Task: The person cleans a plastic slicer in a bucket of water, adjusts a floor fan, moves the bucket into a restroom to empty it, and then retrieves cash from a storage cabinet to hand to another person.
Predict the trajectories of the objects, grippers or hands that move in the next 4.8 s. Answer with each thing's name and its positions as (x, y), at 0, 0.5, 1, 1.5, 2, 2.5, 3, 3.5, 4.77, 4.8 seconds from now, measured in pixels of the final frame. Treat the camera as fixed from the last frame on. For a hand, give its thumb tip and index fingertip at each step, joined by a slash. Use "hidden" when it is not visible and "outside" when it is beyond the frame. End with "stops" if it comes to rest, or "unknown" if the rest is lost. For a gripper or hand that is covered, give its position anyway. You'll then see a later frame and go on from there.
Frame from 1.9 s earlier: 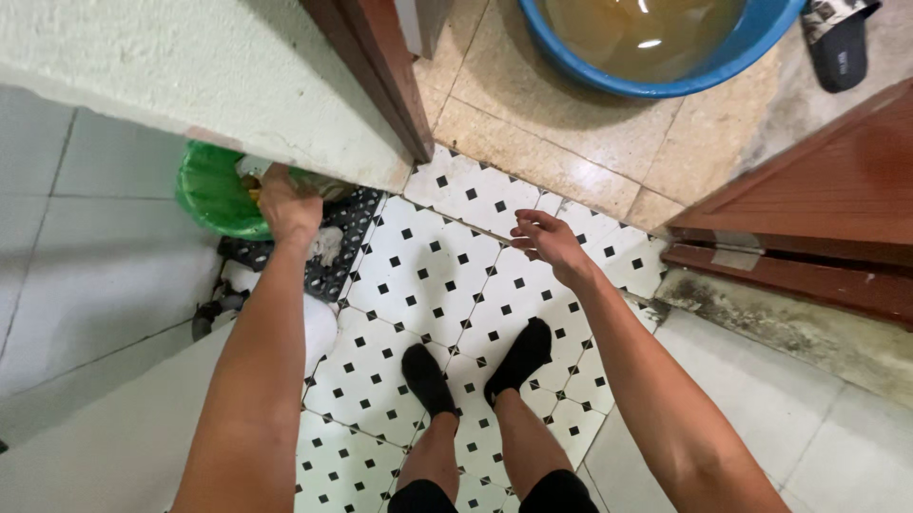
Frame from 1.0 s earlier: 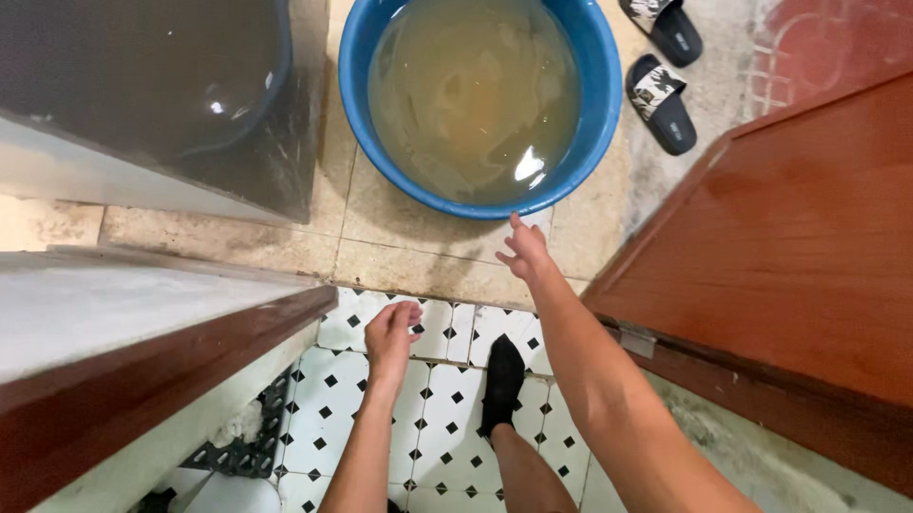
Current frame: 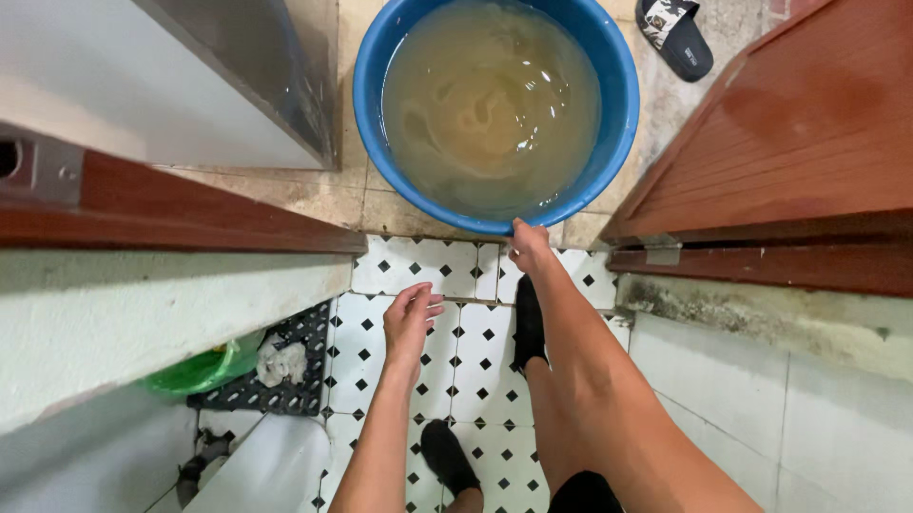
large blue plastic basin: (495, 105) (491, 218) (495, 281) (477, 330) (462, 352) (460, 378) stops
left hand: (425, 289)/(431, 284) (435, 386)/(435, 376) (444, 472)/(432, 459) outside/(396, 505) (380, 512)/(371, 481) outside unknown
right hand: (515, 220)/(516, 224) (497, 335)/(499, 335) (495, 410)/(496, 407) (452, 465)/(454, 461) (433, 493)/(430, 490) (559, 378)/(531, 332) unknown

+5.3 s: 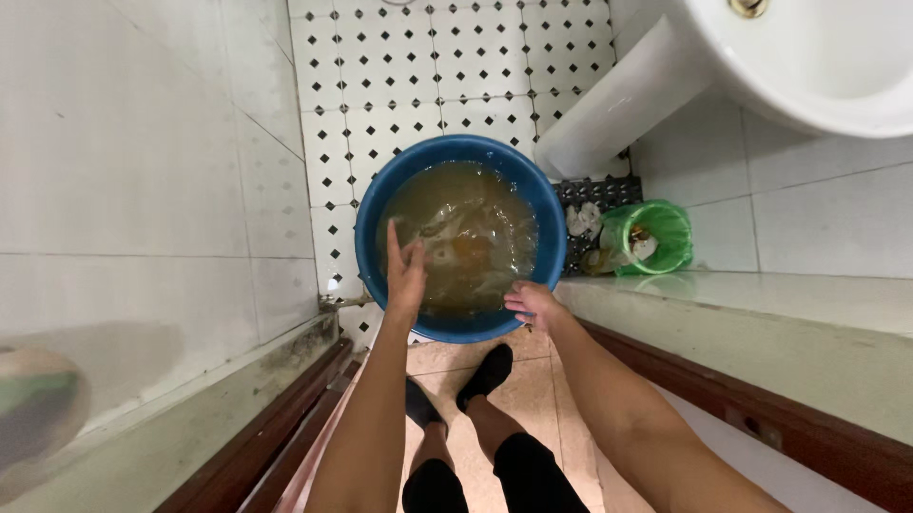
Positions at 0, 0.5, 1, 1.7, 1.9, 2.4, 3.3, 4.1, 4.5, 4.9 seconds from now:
large blue plastic basin: (461, 238) (463, 236) (452, 235) (453, 215) (454, 215) (451, 216) (452, 211) (452, 208) stops
left hand: (421, 249)/(391, 228) (407, 304)/(372, 298) (416, 315)/(409, 322) (413, 288)/(410, 287) (415, 286)/(413, 289) (413, 288)/(408, 288) (412, 281)/(410, 283) (411, 273)/(409, 275) (409, 266)/(408, 270) (402, 262)/(404, 266)
right hand: (516, 286)/(509, 284) (510, 308)/(510, 309) (503, 310)/(490, 319) (514, 277)/(502, 284) (515, 277)/(503, 285) (514, 278)/(501, 288) (515, 272)/(504, 279) (513, 266)/(502, 273) (512, 264)/(501, 267) (511, 260)/(500, 263)

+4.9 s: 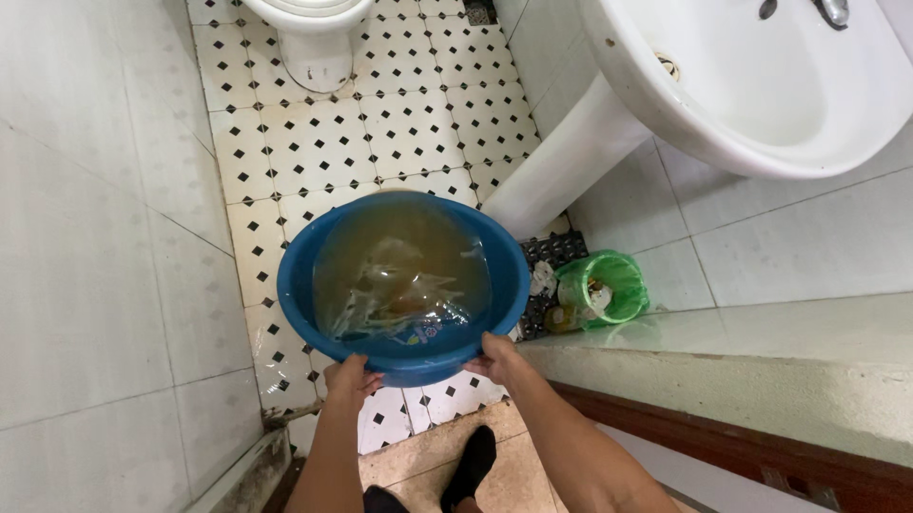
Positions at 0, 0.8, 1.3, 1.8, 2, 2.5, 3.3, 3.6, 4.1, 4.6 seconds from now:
large blue plastic basin: (404, 286) (409, 282) (407, 280) (406, 281) (406, 279) (403, 279) (398, 276) (398, 274) (396, 272) (395, 267)
left hand: (363, 357)/(366, 360) (368, 351)/(367, 351) (365, 343)/(366, 346) (366, 337)/(364, 339) (365, 332)/(363, 336) (361, 327)/(354, 327) (351, 315)/(347, 319) (349, 313)/(345, 315) (344, 301)/(336, 302) (339, 288)/(333, 290)
right hand: (483, 334)/(471, 339) (486, 327)/(476, 334) (487, 320)/(479, 326) (486, 316)/(476, 321) (486, 312)/(479, 313) (484, 304)/(476, 310) (479, 290)/(471, 297) (477, 285)/(469, 291) (473, 275)/(467, 281) (470, 261)/(464, 272)

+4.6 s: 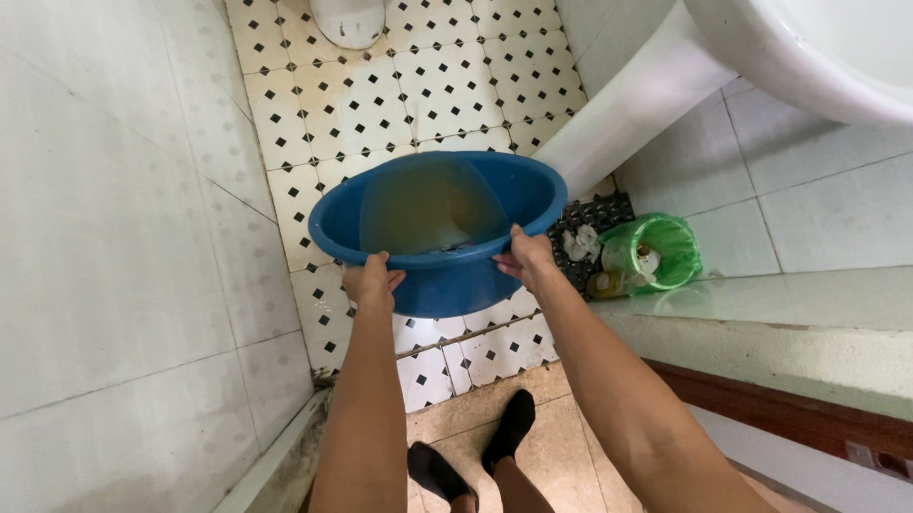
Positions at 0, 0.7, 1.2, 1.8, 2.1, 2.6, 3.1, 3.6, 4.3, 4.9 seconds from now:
large blue plastic basin: (438, 232) (439, 221) (439, 212) (441, 202) (439, 193) (441, 177) (427, 158) (439, 106) (354, 129) (391, 228)
left hand: (384, 254)/(376, 256) (383, 232)/(378, 238) (378, 220)/(373, 227) (380, 197)/(375, 205) (378, 180)/(380, 189) (383, 144)/(388, 162) (343, 211)/(358, 230) (328, 234)/(377, 240) (414, 204)/(412, 220) (383, 263)/(387, 279)
right hand: (515, 225)/(508, 237) (517, 206)/(507, 225) (510, 192)/(501, 214) (508, 166)/(507, 190) (507, 153)/(521, 180) (454, 164)/(465, 144) (475, 126)/(482, 126) (531, 119)/(521, 132) (440, 199)/(444, 198) (435, 308)/(437, 276)

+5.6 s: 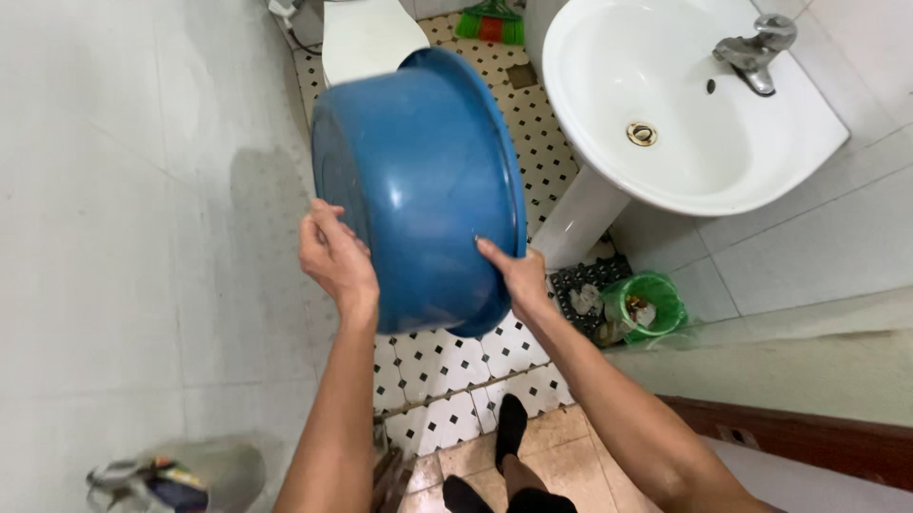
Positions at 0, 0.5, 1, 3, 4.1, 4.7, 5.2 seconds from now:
large blue plastic basin: (421, 197) (477, 129) (526, 117) hidden outside outside outside
left hand: (318, 200)/(345, 213) (175, 253)/(243, 249) (308, 421)/(276, 373) outside outside outside outside
right hand: (480, 243)/(491, 238) (612, 86)/(576, 88) (680, 18)/(607, 13) unknown

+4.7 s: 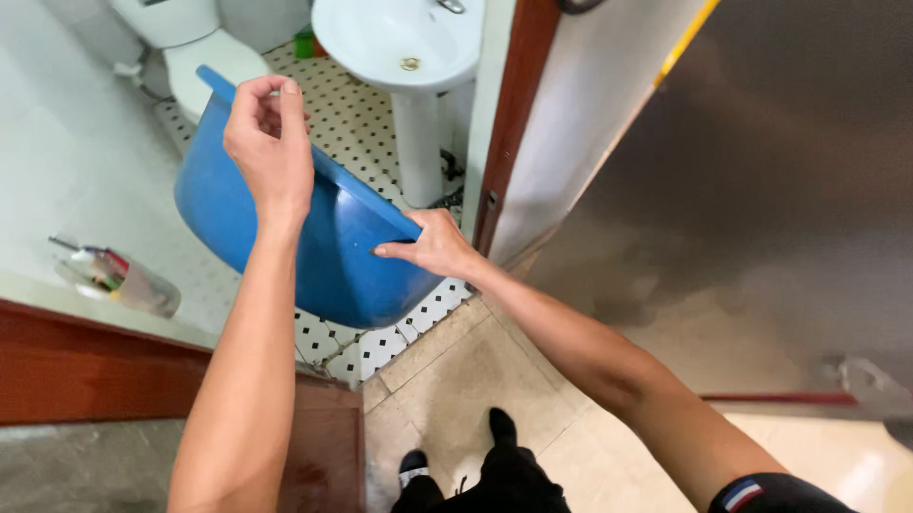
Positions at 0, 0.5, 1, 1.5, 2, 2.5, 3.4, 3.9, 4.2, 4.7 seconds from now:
large blue plastic basin: (317, 221) (432, 352) outside outside outside outside outside outside outside outside
left hand: (289, 87)/(291, 90) (517, 213)/(524, 217) outside outside outside outside outside outside outside outside
right hand: (377, 256)/(380, 231) (477, 422)/(501, 407) outside outside outside outside outside outside outside outside

